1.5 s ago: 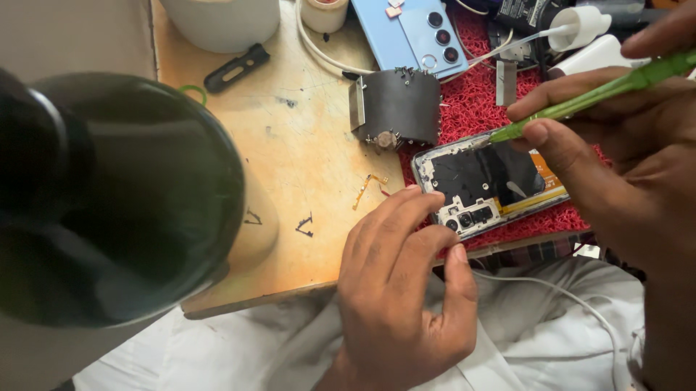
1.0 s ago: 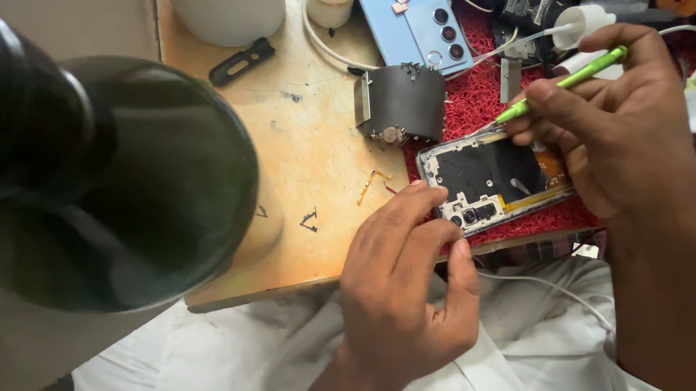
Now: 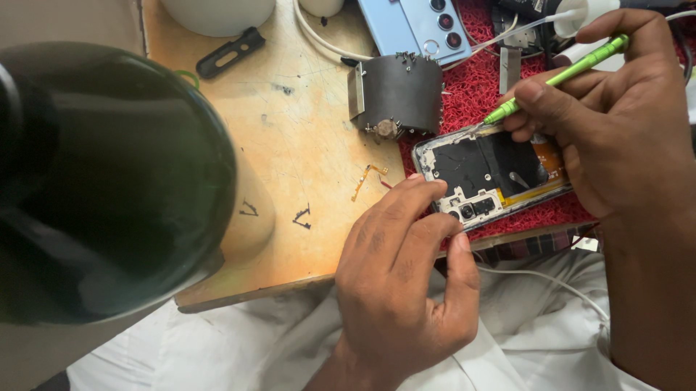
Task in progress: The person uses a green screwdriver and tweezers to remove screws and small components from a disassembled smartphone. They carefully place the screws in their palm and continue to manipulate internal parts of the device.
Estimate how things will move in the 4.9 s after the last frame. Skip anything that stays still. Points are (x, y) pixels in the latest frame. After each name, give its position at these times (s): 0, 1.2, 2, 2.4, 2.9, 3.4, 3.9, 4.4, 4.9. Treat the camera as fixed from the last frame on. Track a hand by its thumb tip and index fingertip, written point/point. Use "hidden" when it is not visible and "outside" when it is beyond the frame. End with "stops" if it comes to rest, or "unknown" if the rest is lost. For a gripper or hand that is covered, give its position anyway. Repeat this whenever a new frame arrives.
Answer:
green screwdriver: (550, 84) (576, 85) (546, 97) (543, 97) (550, 103) (560, 91) (569, 85) (563, 94) (550, 113)
disassembled smartphone: hidden (503, 170) (505, 169) (514, 165) (517, 175) (516, 171) (518, 172) (522, 174) (517, 179)
right hand: (532, 84)/(585, 41) (540, 79)/(545, 97) (510, 125)/(581, 56) (496, 115)/(556, 49) (503, 136)/(589, 48) (497, 126)/(610, 31) (509, 128)/(611, 25) (528, 122)/(608, 55) (517, 128)/(587, 75)

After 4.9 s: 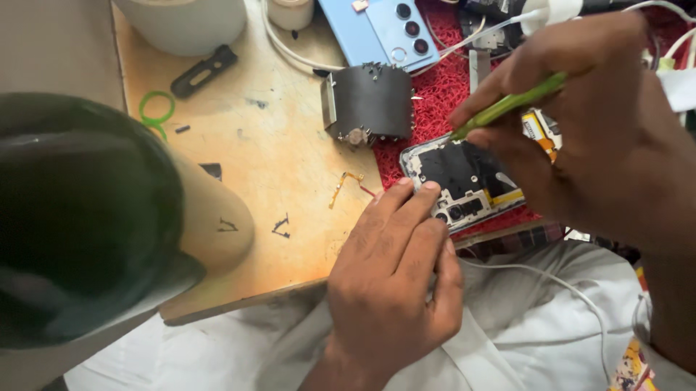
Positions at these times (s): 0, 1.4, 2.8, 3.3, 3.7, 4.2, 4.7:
green screwdriver: (506, 106) (620, 262) (561, 78) (513, 73) (498, 79) (501, 73) (501, 71)
disassembled smartphone: (486, 173) (508, 173) (483, 175) (478, 167) (474, 170) stops
left hand: (444, 244)/(437, 218) (443, 260)/(466, 245) (460, 251)/(424, 211) (469, 249)/(419, 197) (464, 252)/(418, 200) (462, 249)/(417, 201) (460, 245)/(416, 199)
right hand: (479, 123)/(532, 68) (642, 282)/(620, 250) (511, 108)/(507, 79) (465, 119)/(468, 86) (456, 121)/(473, 59) (457, 118)/(458, 87) (453, 117)/(452, 92)

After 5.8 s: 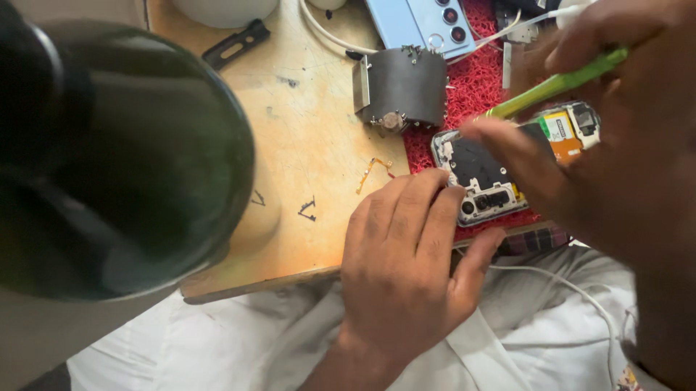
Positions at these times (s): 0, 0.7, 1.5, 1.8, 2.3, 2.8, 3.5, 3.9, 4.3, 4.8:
green screwdriver: (538, 93) (526, 89) (510, 97) (515, 88) (530, 86) (505, 98) outside (459, 11) (436, 0) (462, 230)
disassembled smartphone: (509, 165) (499, 172) (485, 176) (492, 169) (512, 163) (502, 166) (546, 157) (538, 160) (535, 163) (527, 152)
left hand: (494, 233)/(454, 185) (487, 228)/(459, 193) (485, 224)/(458, 195) (485, 227)/(458, 192) (487, 227)/(461, 194) (488, 224)/(459, 192) (494, 229)/(465, 193) (496, 234)/(469, 195) (495, 232)/(469, 192) (327, 185)/(405, 107)
right hand: (479, 126)/(563, 38) (474, 116)/(562, 31) (455, 132)/(535, 41) (459, 126)/(541, 30) (473, 133)/(553, 43) (483, 116)/(525, 54) outside (415, 64)/(415, 34) (421, 45)/(420, 30) (454, 256)/(438, 236)

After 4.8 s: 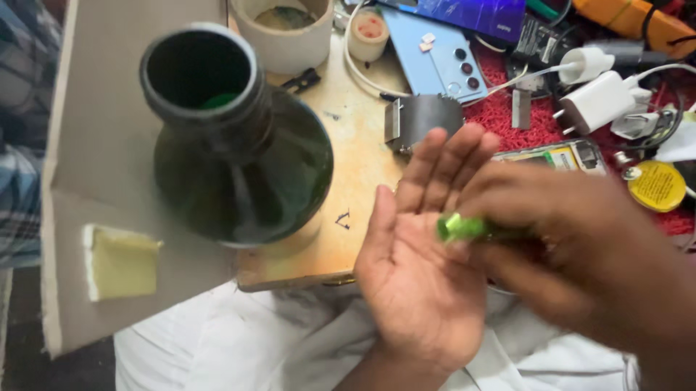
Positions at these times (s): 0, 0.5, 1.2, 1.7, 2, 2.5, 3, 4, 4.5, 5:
green screwdriver: (478, 228) (477, 235) (579, 181) (571, 180) (558, 184) (571, 180) (556, 197) (649, 166) (633, 151) (632, 150)
bunch of tiny screws: hidden (429, 248) (420, 242) (418, 236) stops
left hand: (374, 186)/(437, 131) (367, 180)/(436, 125) (347, 187)/(423, 143) (342, 190)/(423, 152) stops
right hand: (472, 250)/(460, 232) (468, 260)/(445, 231) (542, 199)/(543, 181) (542, 195)/(540, 175) (535, 199)/(530, 175) (542, 193)/(537, 169) (547, 203)/(538, 180) (667, 166)/(648, 157) (642, 143)/(680, 91) (633, 143)/(666, 96)

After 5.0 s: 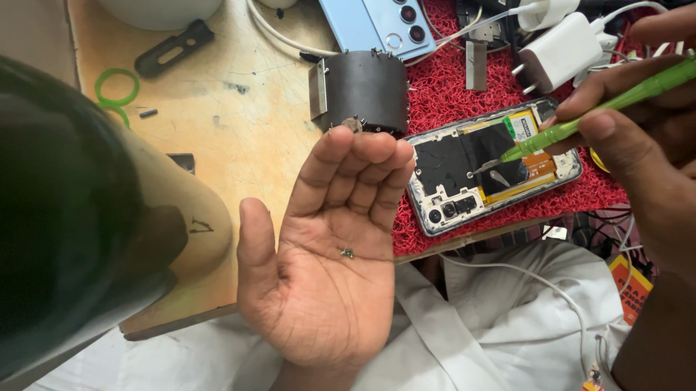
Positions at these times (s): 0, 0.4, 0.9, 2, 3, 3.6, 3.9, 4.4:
green screwdriver: (593, 118) (594, 118) (593, 135) (579, 138) (563, 138) (568, 130) (555, 237) (501, 230)
bunch of tiny screws: (347, 253) (348, 253) hidden (353, 259) (353, 256) (356, 263) (347, 268) (348, 260)
right hand: (594, 111)/(631, 49) (559, 122)/(610, 63) (516, 160)/(605, 75) (516, 158)/(574, 107) (532, 148)/(599, 90) (518, 134)/(612, 100) (520, 237)/(509, 211) (453, 244)/(464, 208)

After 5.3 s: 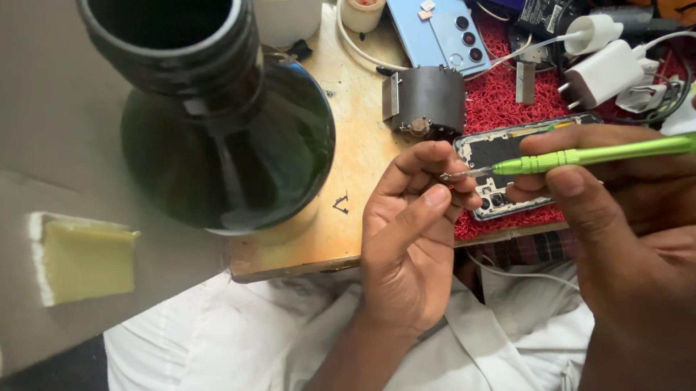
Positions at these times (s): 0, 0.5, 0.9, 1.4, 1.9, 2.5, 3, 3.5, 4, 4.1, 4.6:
green screwdriver: (587, 155) (589, 153) (583, 152) (605, 146) (589, 115) (563, 115) (572, 114) (554, 121) (551, 115) (551, 114) (537, 119)
tiny screw: (445, 177) (448, 173) (447, 175) (474, 166) (488, 161) (471, 161) (471, 159) stops
left hand: (434, 194)/(443, 155) (432, 182)/(429, 148) (434, 190)/(435, 148) (419, 190)/(431, 152) (379, 177)/(423, 163) (375, 172)/(423, 167) stops
right hand: (555, 164)/(541, 149) (569, 161)/(553, 151) (568, 159)/(552, 150) (602, 152)/(584, 144) (572, 120)/(605, 104) (549, 116)/(604, 75) (536, 118)/(584, 82) (508, 138)/(583, 80) (506, 140)/(584, 63) (499, 142)/(584, 66) (486, 140)/(571, 63)

